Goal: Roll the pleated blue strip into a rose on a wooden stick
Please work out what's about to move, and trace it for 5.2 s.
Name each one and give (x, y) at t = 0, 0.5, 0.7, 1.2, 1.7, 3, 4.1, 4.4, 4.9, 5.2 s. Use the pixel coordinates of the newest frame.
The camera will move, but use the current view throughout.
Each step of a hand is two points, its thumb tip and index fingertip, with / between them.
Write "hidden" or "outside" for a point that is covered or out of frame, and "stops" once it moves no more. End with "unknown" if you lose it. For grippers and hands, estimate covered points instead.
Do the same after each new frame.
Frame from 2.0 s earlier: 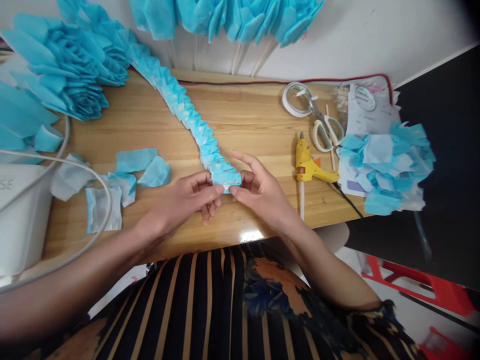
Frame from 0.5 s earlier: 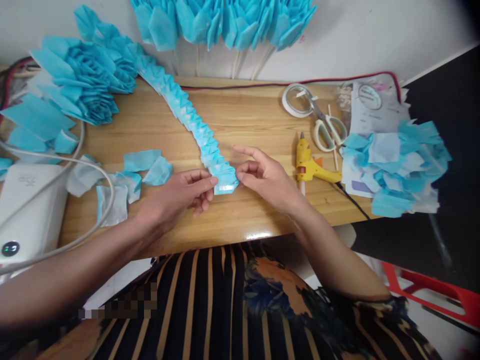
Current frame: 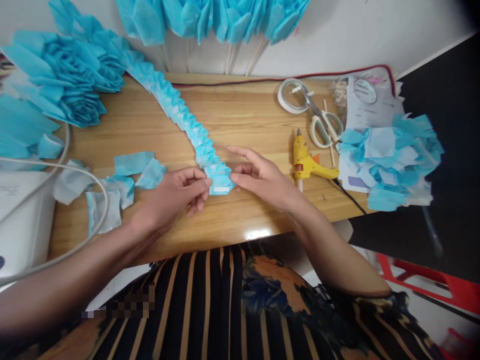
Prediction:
pleated blue strip: (167, 96) (164, 97) (162, 96) (162, 97) (158, 97) (157, 97) (166, 102) (169, 104) stops
small white tape backing: (221, 189) (221, 187) (221, 186) (228, 180) (219, 183) (220, 184) (219, 191) (217, 192) hidden hidden
left hand: (222, 186)/(205, 193) (216, 183)/(204, 191) (216, 182)/(204, 192) (208, 170)/(210, 179) (214, 190)/(204, 199) (214, 190)/(207, 198) (212, 198)/(217, 203) (211, 194)/(214, 198) (210, 195)/(214, 199) (211, 196)/(213, 203)
right hand: (229, 176)/(222, 150) (234, 177)/(225, 146) (234, 182)/(228, 148) (235, 179)/(230, 144) (243, 169)/(237, 148) (238, 176)/(231, 175) (222, 190)/(219, 156) (221, 193)/(216, 159) stops

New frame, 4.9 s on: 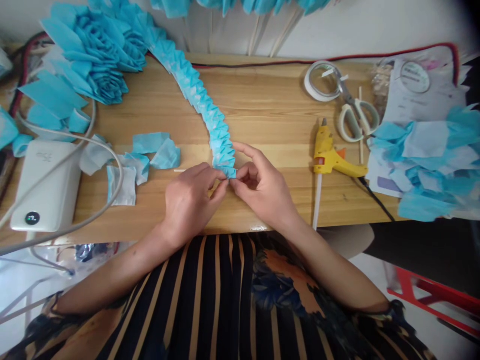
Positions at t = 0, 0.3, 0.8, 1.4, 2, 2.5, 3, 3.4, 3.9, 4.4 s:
pleated blue strip: (190, 82) (190, 82) (189, 82) (189, 82) (189, 82) (190, 82) (189, 83) (189, 83) (185, 81) (180, 75)
small white tape backing: hidden hidden hidden hidden (226, 183) (228, 182) (216, 177) (206, 174) (204, 181) (169, 198)
left hand: (222, 180)/(225, 185) (222, 182)/(223, 189) (217, 182)/(223, 190) (221, 181)/(224, 187) (217, 181)/(222, 189) (222, 180)/(226, 186) (218, 180)/(222, 187) (195, 175)/(200, 179) (194, 179)/(197, 185) (162, 200)/(162, 202)
right hand: (233, 180)/(228, 146) (233, 180)/(229, 144) (228, 178)/(227, 144) (229, 179)/(229, 144) (229, 180)/(228, 145) (231, 181)/(229, 148) (232, 182)/(227, 148) (244, 180)/(239, 147) (253, 186)/(245, 159) (257, 178)/(258, 153)

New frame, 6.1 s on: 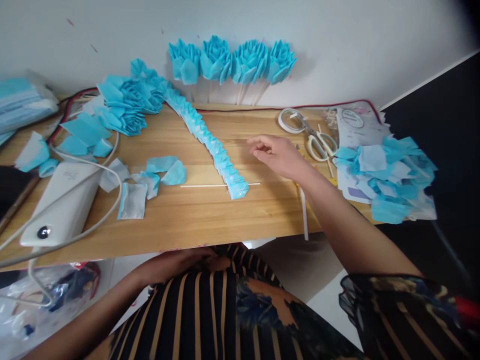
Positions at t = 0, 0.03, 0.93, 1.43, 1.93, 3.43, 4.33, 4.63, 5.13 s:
thin wooden stick: (220, 185) (220, 185) (218, 204) (206, 197) (204, 201) (203, 200) (202, 196) stops
right hand: (255, 154)/(244, 145) (256, 155)/(245, 148) (254, 186)/(251, 191) (263, 177)/(254, 164) (264, 196)/(259, 186) (260, 197)/(253, 189) (252, 204)/(245, 195) (252, 204)/(246, 192) (254, 203)/(248, 190)

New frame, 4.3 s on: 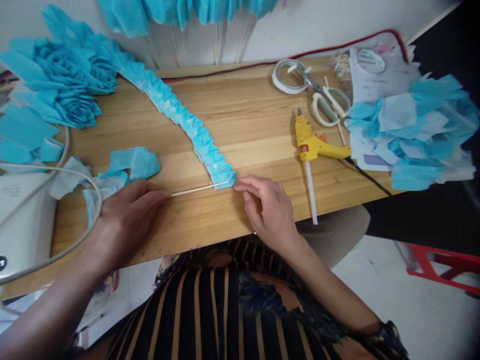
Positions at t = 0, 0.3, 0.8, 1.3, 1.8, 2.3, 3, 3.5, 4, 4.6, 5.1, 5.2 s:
thin wooden stick: (187, 191) (187, 190) (187, 191) (188, 193) (189, 193) (188, 193) (190, 197) (184, 202) (190, 195) (178, 194) stops
yellow hot glue gun: (311, 144) (311, 144) (311, 144) (311, 144) (311, 144) (311, 144) (304, 139) (398, 105) (280, 122) (264, 101) stops
left hand: (160, 199)/(169, 195) (159, 198)/(170, 196) (159, 199)/(171, 196) (164, 200)/(169, 197) (162, 201)/(171, 197) (162, 201)/(174, 199) (172, 203)/(174, 196) (182, 203)/(184, 194) (183, 196)/(182, 190) (176, 186)/(175, 183) (37, 5)/(3, 2) (54, 23)/(22, 16)
right hand: (247, 193)/(237, 183) (247, 192)/(237, 180) (249, 191)/(239, 177) (262, 185)/(255, 173) (258, 188)/(248, 178) (253, 189)/(238, 179) (325, 153)/(305, 128) (386, 115)/(367, 104) (276, 124)/(269, 133) (267, 87)/(259, 104) stops

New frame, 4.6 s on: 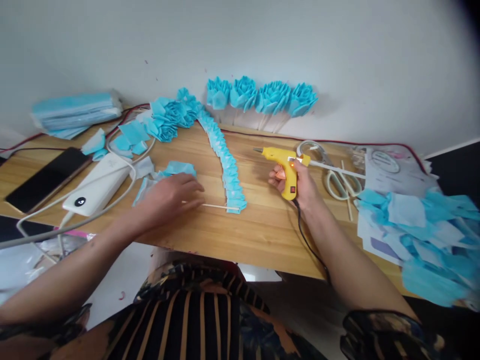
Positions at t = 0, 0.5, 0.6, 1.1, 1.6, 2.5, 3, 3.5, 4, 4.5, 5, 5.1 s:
pleated blue strip: (215, 136) (214, 135) (214, 135) (211, 128) (195, 98) (196, 105) (197, 108) (198, 112) stops
thin wooden stick: (205, 205) (205, 205) (205, 205) (205, 205) (205, 205) (205, 205) (205, 205) (205, 205) (205, 205) (206, 190) stops
yellow hot glue gun: (285, 163) (285, 163) (285, 162) (286, 165) (285, 163) (285, 164) (285, 164) (285, 164) (284, 166) (268, 171) (264, 176) (264, 177)
left hand: (202, 197)/(201, 195) (179, 83)/(165, 79) (181, 90)/(168, 85) (178, 51)/(165, 51) (146, 6)/outside (162, 51)/(150, 49) unknown
right hand: (288, 157)/(280, 165) (287, 158)/(281, 163) (288, 157)/(281, 163) (287, 157)/(282, 164) (289, 155)/(281, 165) (289, 156)/(281, 163) (290, 156)/(280, 165) (290, 156)/(281, 164) (287, 156)/(279, 167) (267, 166)/(257, 173) (264, 173)/(260, 189) (263, 174)/(260, 189)

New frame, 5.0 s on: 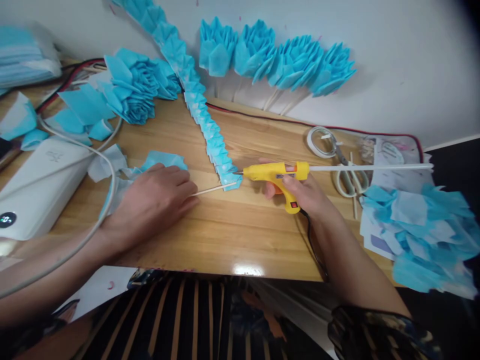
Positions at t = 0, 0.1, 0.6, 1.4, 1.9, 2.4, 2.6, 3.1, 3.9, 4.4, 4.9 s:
thin wooden stick: (198, 193) (199, 193) (198, 192) (199, 192) (199, 192) (199, 192) (199, 193) (200, 191) (199, 183) (200, 189) (212, 188)
yellow hot glue gun: (276, 176) (276, 177) (273, 180) (280, 177) (275, 179) (269, 184) (274, 181) (285, 167) (295, 172) (290, 171) (297, 168)
left hand: (194, 195)/(182, 201) (193, 195)/(182, 201) (191, 194)/(182, 201) (192, 191)/(181, 200) (191, 190)/(181, 199) (193, 189)/(182, 199) (194, 189)/(183, 200) (195, 190)/(182, 200) (191, 182)/(183, 191) (187, 190)/(178, 202) (187, 191)/(186, 202)
right hand: (281, 176)/(269, 191) (280, 177)/(269, 191) (274, 182)/(272, 200) (278, 182)/(278, 197) (271, 187)/(259, 186) (258, 195)/(252, 165) (265, 191)/(256, 166) (290, 158)/(276, 174) (306, 164)/(274, 167) (297, 165)/(272, 173) (313, 156)/(287, 176)

